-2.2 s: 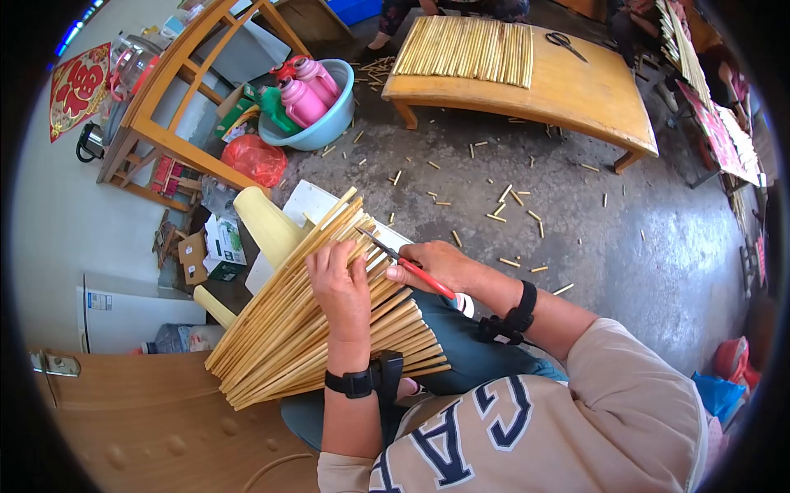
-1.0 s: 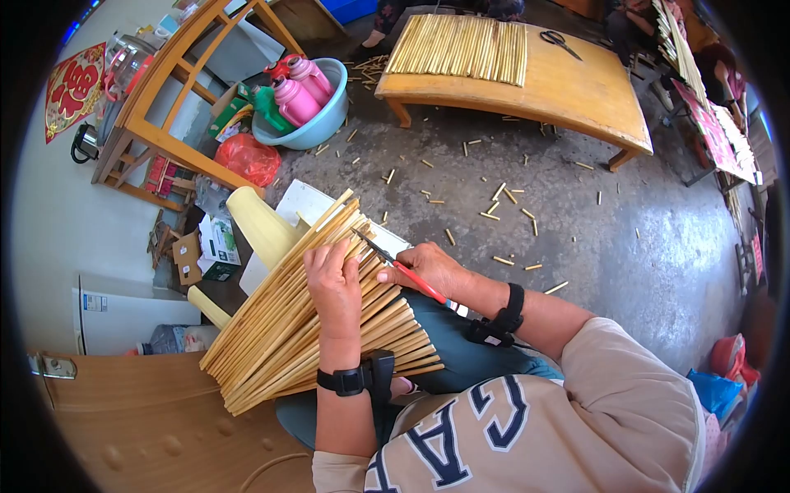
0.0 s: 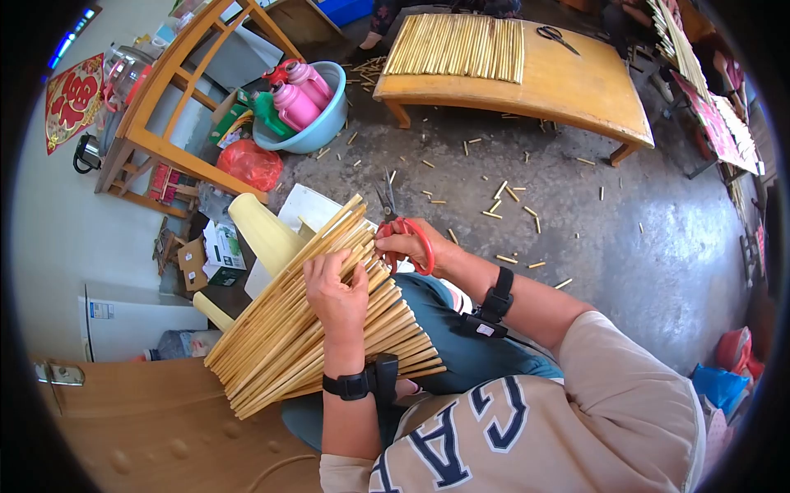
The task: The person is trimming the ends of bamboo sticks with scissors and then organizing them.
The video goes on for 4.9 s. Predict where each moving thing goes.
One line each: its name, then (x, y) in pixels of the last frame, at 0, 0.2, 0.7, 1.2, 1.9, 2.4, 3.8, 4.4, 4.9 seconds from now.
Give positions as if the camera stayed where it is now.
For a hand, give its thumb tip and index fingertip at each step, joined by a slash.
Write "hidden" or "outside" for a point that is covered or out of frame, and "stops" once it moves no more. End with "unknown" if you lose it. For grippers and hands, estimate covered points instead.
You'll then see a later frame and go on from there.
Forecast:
red-handled scissors: (396, 227) (394, 219) (389, 215) (415, 257) (390, 259) (386, 260) (388, 258) (403, 223) (388, 218)
left hand: (355, 262)/(346, 249) (352, 257)/(347, 249) (347, 259)/(342, 242) (342, 257)/(337, 248) (340, 250)/(333, 245) (341, 250)/(334, 244) (352, 254)/(345, 248) (354, 258)/(347, 251) (338, 253)/(333, 241)
right hand: (380, 239)/(380, 242) (374, 235)/(371, 231) (375, 234)/(366, 223) (388, 250)/(404, 244) (375, 277)/(392, 262) (366, 277)/(393, 265) (364, 268)/(395, 263) (381, 234)/(394, 243) (369, 234)/(364, 227)

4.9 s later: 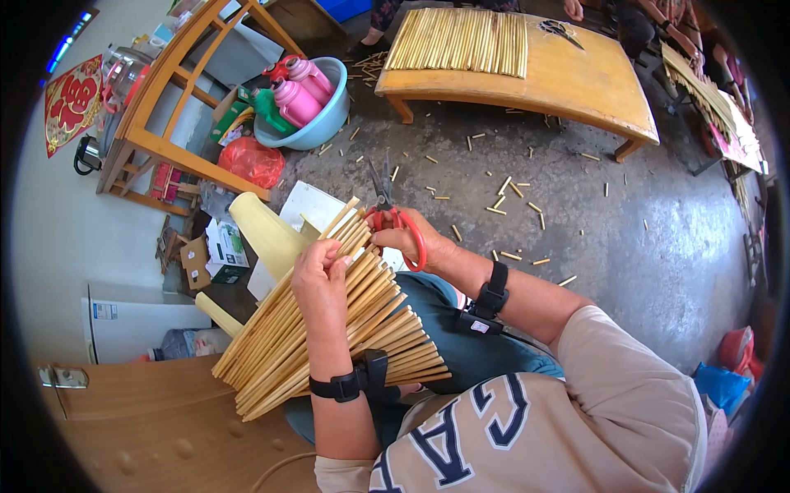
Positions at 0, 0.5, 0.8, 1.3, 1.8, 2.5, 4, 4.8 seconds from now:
red-handled scissors: (390, 219) (394, 219) (393, 220) (397, 230) (399, 267) (397, 260) (398, 259) (406, 259)
left hand: (339, 255)/(335, 244) (351, 257)/(340, 234) (353, 259)/(341, 240) (352, 258)/(340, 243) (348, 253)/(334, 242) (359, 247)/(348, 241) (353, 240)/(350, 240) (347, 241)/(347, 240)
right hand: (371, 236)/(365, 228) (372, 239)/(364, 225) (371, 239)/(362, 222) (370, 244)/(383, 224) (374, 282)/(405, 263) (373, 282)/(397, 250) (378, 270)/(408, 265) (388, 269)/(407, 267)

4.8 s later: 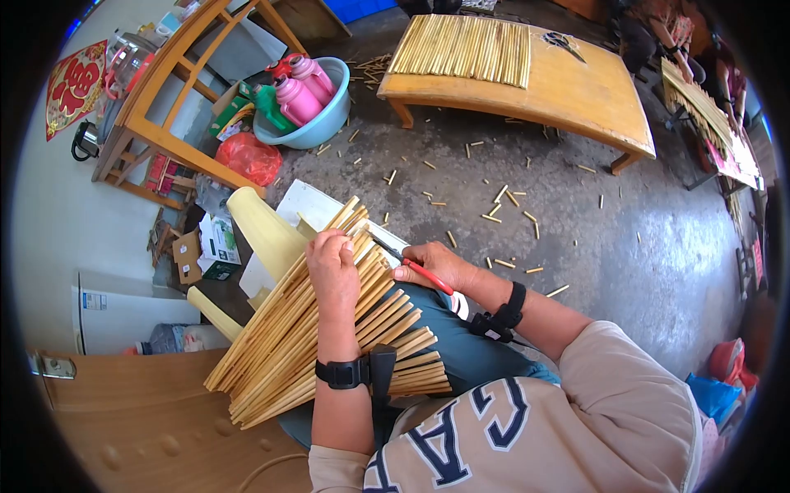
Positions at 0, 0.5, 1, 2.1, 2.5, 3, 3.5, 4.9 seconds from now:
red-handled scissors: (407, 263) (408, 264) (406, 263) (391, 258) (385, 256) (391, 257) (396, 257) (398, 258)
right hand: (390, 272)/(406, 271) (393, 276)/(408, 266) (393, 278)/(407, 264) (370, 279)/(389, 247) (362, 273)/(386, 255) (365, 267)/(392, 255) (371, 266)/(397, 262) (375, 268)/(403, 265)

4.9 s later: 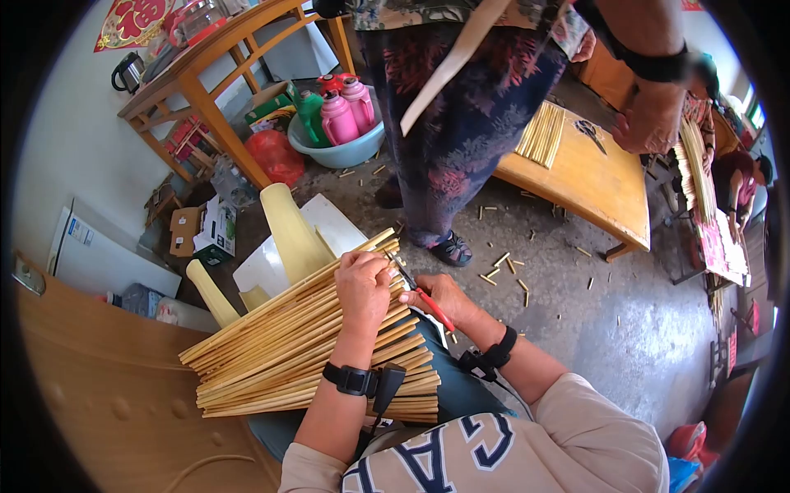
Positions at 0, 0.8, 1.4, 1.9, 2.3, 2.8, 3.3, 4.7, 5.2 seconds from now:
red-handled scissors: (418, 291) (418, 291) (416, 292) (418, 294) (440, 269) (417, 253) (424, 243) (419, 287) (414, 284)
bundle of bamboo sticks: (309, 339) (310, 340) (313, 340) (315, 340) (316, 337) (320, 336) (320, 334) (331, 330) (331, 329)
left hand: (388, 270)/(386, 263) (389, 270)/(389, 265) (392, 272)/(389, 267) (392, 275)/(390, 268) (390, 273)/(388, 268) (375, 267)/(377, 255) (381, 266)/(380, 247) stops
right hand: (399, 294)/(419, 298) (396, 293)/(420, 295) (395, 293)/(416, 292) (395, 295)/(417, 293) (412, 256)/(425, 271) (398, 252)/(393, 253) (406, 242)/(398, 238) (400, 297)/(418, 275) (398, 297)/(417, 272)

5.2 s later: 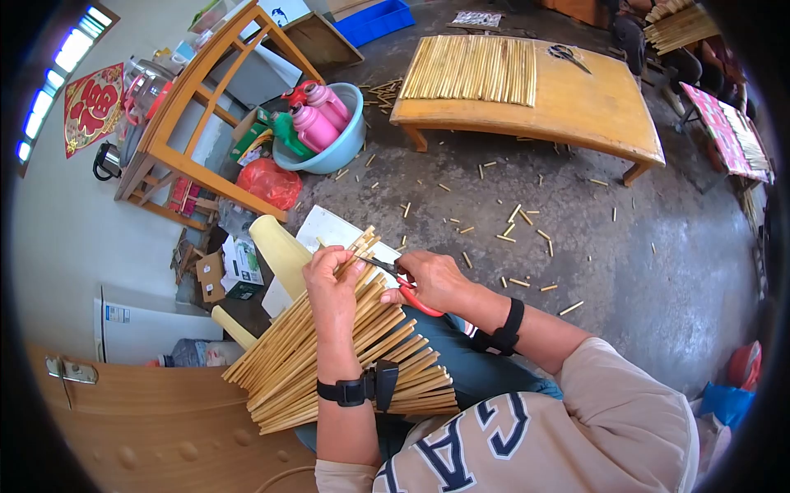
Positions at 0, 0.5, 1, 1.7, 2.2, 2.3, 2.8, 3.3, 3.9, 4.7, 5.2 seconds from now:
left hand: (359, 264)/(350, 255) (357, 260)/(352, 251) (359, 259)/(354, 251) (364, 265)/(360, 255) (363, 264)/(359, 257) (366, 265)/(362, 258) (367, 266)/(365, 259) (363, 266)/(360, 261) (368, 267)/(364, 263) (370, 269)/(365, 263) (381, 271)/(380, 266)
right hand: (383, 300)/(403, 267) (372, 300)/(399, 274) (375, 292)/(400, 289) (382, 291)/(408, 287) (383, 294)/(411, 288) (383, 287)/(403, 283) (380, 291)/(406, 284) (397, 282)/(411, 293) (386, 306)/(407, 263) (399, 298)/(424, 286) (392, 292)/(419, 281)

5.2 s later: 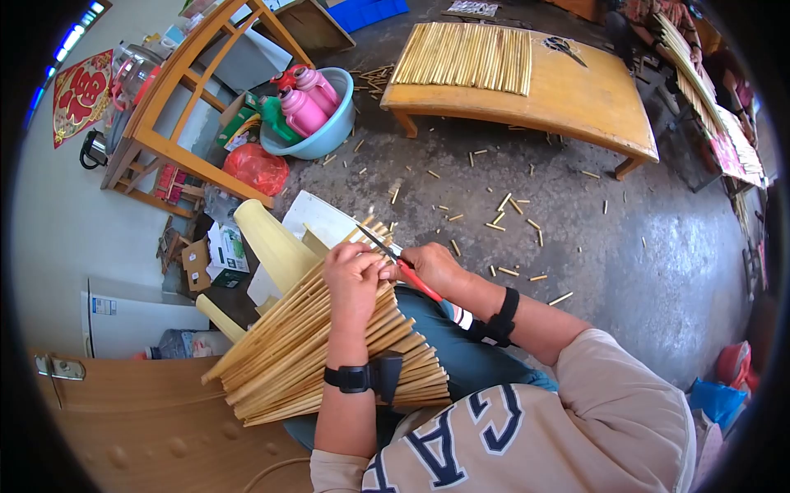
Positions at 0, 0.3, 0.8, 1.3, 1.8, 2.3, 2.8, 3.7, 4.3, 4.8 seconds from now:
red-handled scissors: (400, 263) (421, 243) (392, 229) (394, 228) (399, 272) (392, 271) (392, 269) (403, 279) (392, 274) (396, 276)
left hand: (370, 258)/(369, 253) (369, 264)/(367, 254) (344, 260)/(344, 253) (350, 259)/(340, 247) (345, 249)/(341, 238) (353, 246)/(348, 240) (352, 251)/(348, 242) (351, 258)/(344, 246) (356, 257)/(350, 249) (361, 256)/(357, 250)
right hand: (381, 279)/(409, 269) (393, 247)/(412, 254) (366, 241)/(365, 242) (361, 236)/(360, 232) (377, 285)/(405, 276) (368, 287)/(393, 269) (371, 278)/(392, 274) (389, 301)/(401, 268) (373, 297)/(390, 254) (373, 287)/(402, 272)

